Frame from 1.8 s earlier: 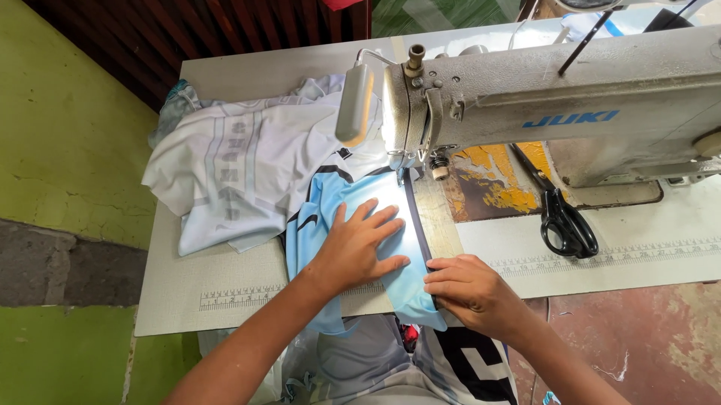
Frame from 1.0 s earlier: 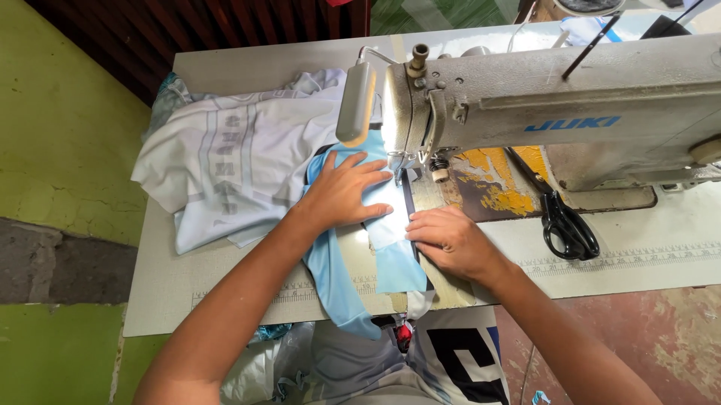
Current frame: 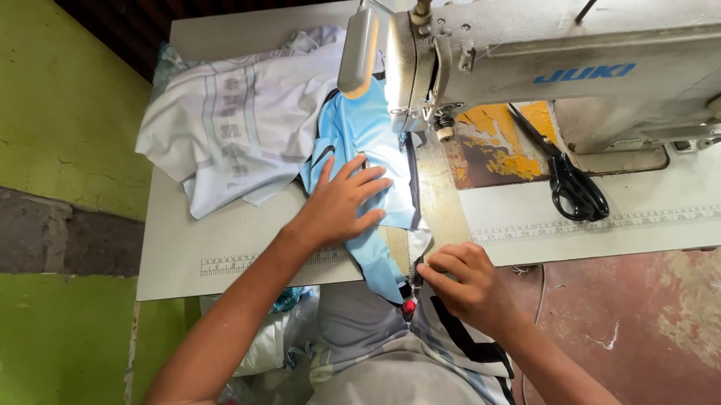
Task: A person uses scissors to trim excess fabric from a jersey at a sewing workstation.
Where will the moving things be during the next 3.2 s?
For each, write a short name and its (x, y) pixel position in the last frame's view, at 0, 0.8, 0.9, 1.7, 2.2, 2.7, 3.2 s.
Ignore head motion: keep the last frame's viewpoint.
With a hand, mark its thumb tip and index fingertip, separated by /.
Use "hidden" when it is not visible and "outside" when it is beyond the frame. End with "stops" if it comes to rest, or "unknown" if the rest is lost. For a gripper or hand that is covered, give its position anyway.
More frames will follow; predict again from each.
left hand: (382, 213)/(390, 184) (409, 233)/(406, 201) (409, 228)/(404, 197) (397, 189)/(396, 156) (399, 193)/(397, 167) (396, 175)/(395, 150) (412, 163)/(395, 139)
right hand: (429, 276)/(423, 270) (448, 291)/(438, 294) (448, 286)/(439, 289) (433, 247)/(425, 246) (425, 242)/(422, 242) (420, 221)/(421, 225) (420, 218)/(417, 217)

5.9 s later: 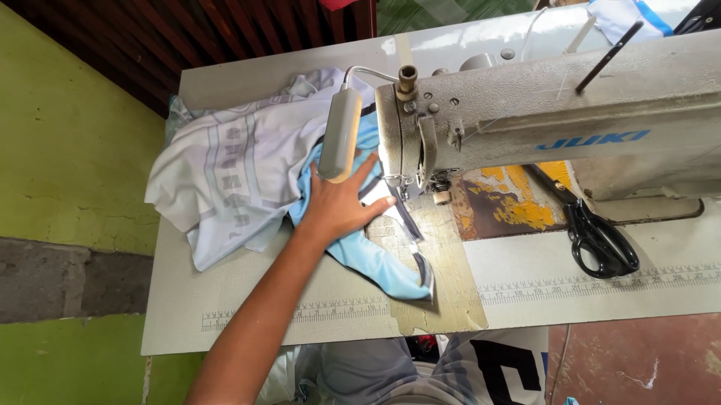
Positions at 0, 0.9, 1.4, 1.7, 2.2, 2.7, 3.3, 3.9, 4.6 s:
light blue and white jersey with black trim: (291, 180) (261, 207) (260, 213) (263, 211) (257, 219) (257, 216) (264, 212) stops
black-handled scissors: (584, 224) (584, 224) (568, 226) (571, 239) (451, 300) (443, 289) (467, 330) (398, 329) (413, 338)
left hand: (391, 204)/(374, 158) (364, 277)/(348, 221) (361, 265)/(354, 240) (364, 238)/(354, 248) (350, 247)/(336, 249) (354, 242)/(346, 252) (349, 266)/(350, 267) (326, 245)/(336, 248) (324, 258)/(327, 273)

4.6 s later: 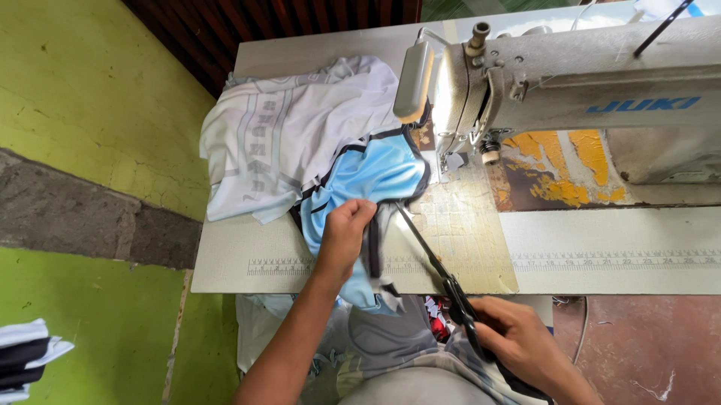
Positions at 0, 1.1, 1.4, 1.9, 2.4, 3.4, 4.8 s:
light blue and white jersey with black trim: (324, 163) (315, 183) (316, 181) (313, 185) (316, 182) (313, 180) (319, 186)
black-handled scissors: (452, 287) (485, 283) (485, 281) (470, 256) (471, 264) (479, 280) (495, 279)
left hand: (375, 206)/(376, 220) (392, 219)/(394, 212) (400, 203)/(392, 214) (396, 212)/(381, 214) (394, 197)/(394, 205) (374, 211)/(383, 210) (402, 200)/(414, 196)
right hand: (471, 324)/(457, 315) (517, 334)/(515, 300) (515, 335)/(515, 298) (499, 310)/(505, 272) (500, 311)/(499, 291) (504, 324)/(493, 316) (512, 328)/(512, 300)

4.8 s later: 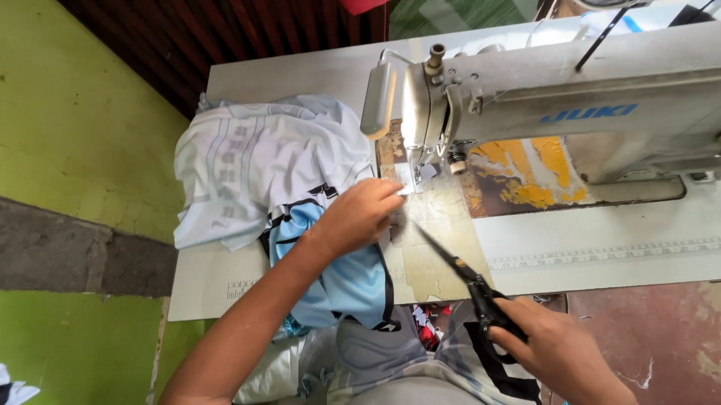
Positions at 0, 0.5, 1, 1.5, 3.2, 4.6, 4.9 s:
light blue and white jersey with black trim: (299, 202) (303, 198) (308, 225) (283, 220) (278, 225) (297, 250) (298, 248)
black-handled scissors: (475, 283) (553, 248) (560, 193) (556, 187) stops
left hand: (381, 211)/(392, 207) (409, 227)/(427, 214) (341, 150)/(347, 129) (312, 340)/(306, 326) unknown
right hand: (495, 330)/(493, 303) (573, 290)/(570, 278) (565, 221)/(586, 229) (415, 245)/(399, 236) (380, 258)/(382, 264) (466, 357)/(465, 351) (420, 273)/(409, 253)

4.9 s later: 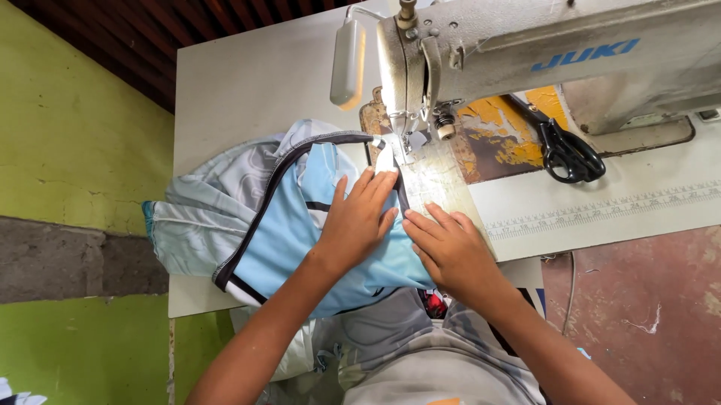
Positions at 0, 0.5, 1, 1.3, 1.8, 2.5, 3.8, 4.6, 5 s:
light blue and white jersey with black trim: (291, 231) (288, 230) (291, 229) (293, 222) (293, 220) (292, 213) stops
left hand: (395, 211)/(394, 176) (400, 202)/(398, 182) (398, 189)/(396, 162) (400, 164)/(398, 140) (402, 157)/(403, 137) (408, 160)/(400, 137) stops
right hand: (416, 244)/(403, 225) (412, 239)/(412, 228) (417, 227)/(410, 202) (424, 200)/(416, 175) (426, 197)/(419, 170) (419, 194)/(424, 136) (642, 153)/(658, 134) (643, 160)/(663, 137) (463, 252)/(447, 236)

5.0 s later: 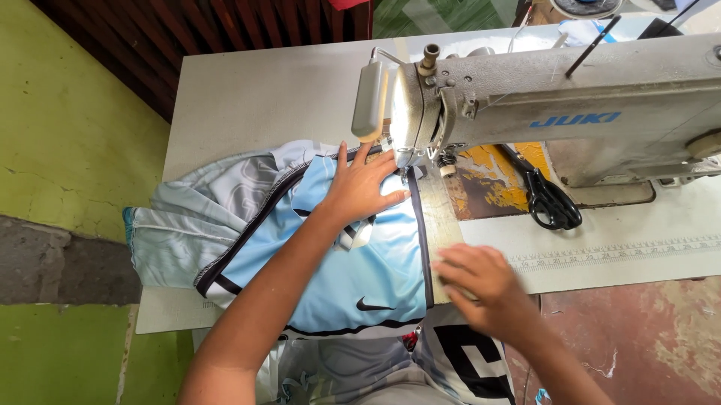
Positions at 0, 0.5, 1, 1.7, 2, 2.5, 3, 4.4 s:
left hand: (408, 193)/(397, 168) (405, 190)/(393, 176) (405, 229)/(405, 215) (399, 208)/(401, 193) (396, 193)/(399, 181) (390, 182)/(395, 172) (414, 244)/(411, 213) (406, 228)/(402, 205)
right hand: (453, 285)/(439, 268) (429, 282)/(424, 280) (449, 293)/(442, 299) (427, 270)/(425, 270) (424, 257)/(423, 258) (424, 256)/(412, 248) (448, 277)/(434, 271) (427, 265)/(424, 263)

